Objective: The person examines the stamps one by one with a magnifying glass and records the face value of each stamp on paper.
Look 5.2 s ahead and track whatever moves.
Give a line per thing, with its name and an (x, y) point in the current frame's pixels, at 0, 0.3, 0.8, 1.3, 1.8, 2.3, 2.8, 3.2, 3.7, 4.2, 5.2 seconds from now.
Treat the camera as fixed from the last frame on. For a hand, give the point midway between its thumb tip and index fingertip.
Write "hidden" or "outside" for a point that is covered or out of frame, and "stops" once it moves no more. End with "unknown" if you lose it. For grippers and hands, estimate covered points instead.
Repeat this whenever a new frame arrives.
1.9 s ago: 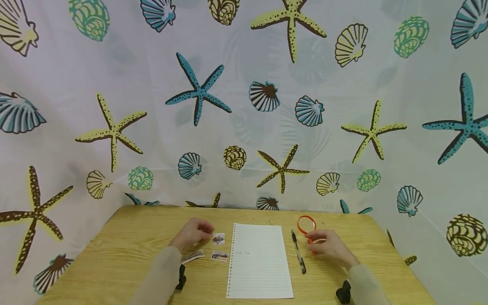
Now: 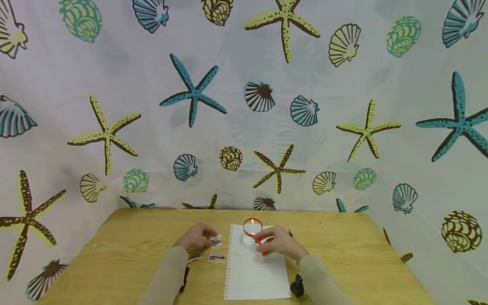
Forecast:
red magnifying glass: (256, 234) (250, 235) (244, 237) (238, 238) (236, 238) (232, 240) (226, 242) (226, 246) (226, 250) stops
right hand: (242, 235) (236, 234) (233, 237) (228, 238) (226, 238) (223, 241) (219, 244) (219, 246) (221, 250) stops

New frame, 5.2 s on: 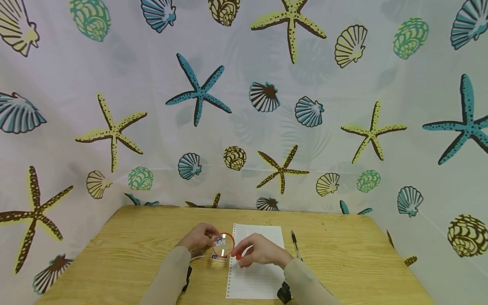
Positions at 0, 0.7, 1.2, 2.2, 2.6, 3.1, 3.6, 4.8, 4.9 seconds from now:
red magnifying glass: (230, 250) (229, 250) (231, 249) (238, 245) (246, 240) (258, 237) (274, 235) (302, 238) (303, 239)
left hand: (206, 231) (207, 231) (207, 230) (208, 227) (212, 225) (220, 229) (228, 232) (231, 236) (231, 236)
right hand: (225, 249) (224, 249) (225, 248) (231, 247) (238, 243) (247, 240) (258, 236) (281, 237) (281, 238)

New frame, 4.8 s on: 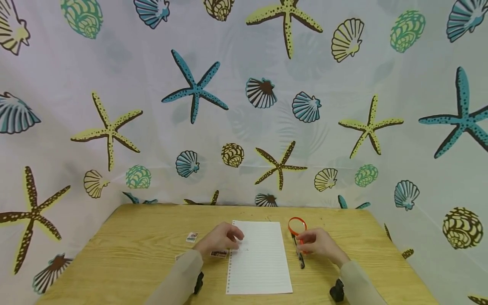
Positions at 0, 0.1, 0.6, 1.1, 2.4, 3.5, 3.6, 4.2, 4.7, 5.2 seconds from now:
red magnifying glass: (300, 233) (301, 234) (309, 239) (316, 242) stops
right hand: (279, 233) (280, 234) (287, 238) (294, 240) (297, 240) (293, 234) (290, 233) (278, 233) (274, 236) (274, 237)

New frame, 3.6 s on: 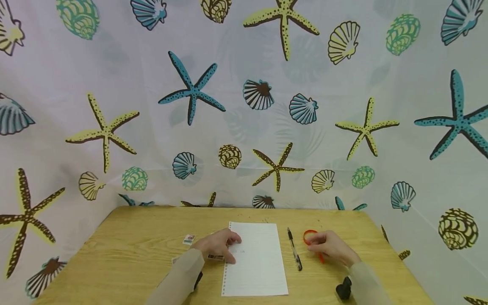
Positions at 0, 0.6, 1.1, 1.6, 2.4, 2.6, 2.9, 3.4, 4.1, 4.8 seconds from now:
black pen: (294, 249) (294, 249) (294, 249) (294, 249) (294, 249) (293, 249) (294, 249) (295, 249) (287, 244) (290, 236)
right hand: (288, 235) (276, 235) (272, 237) (271, 238) (272, 239) (272, 238) (272, 236) (273, 237) (269, 232) (263, 229)

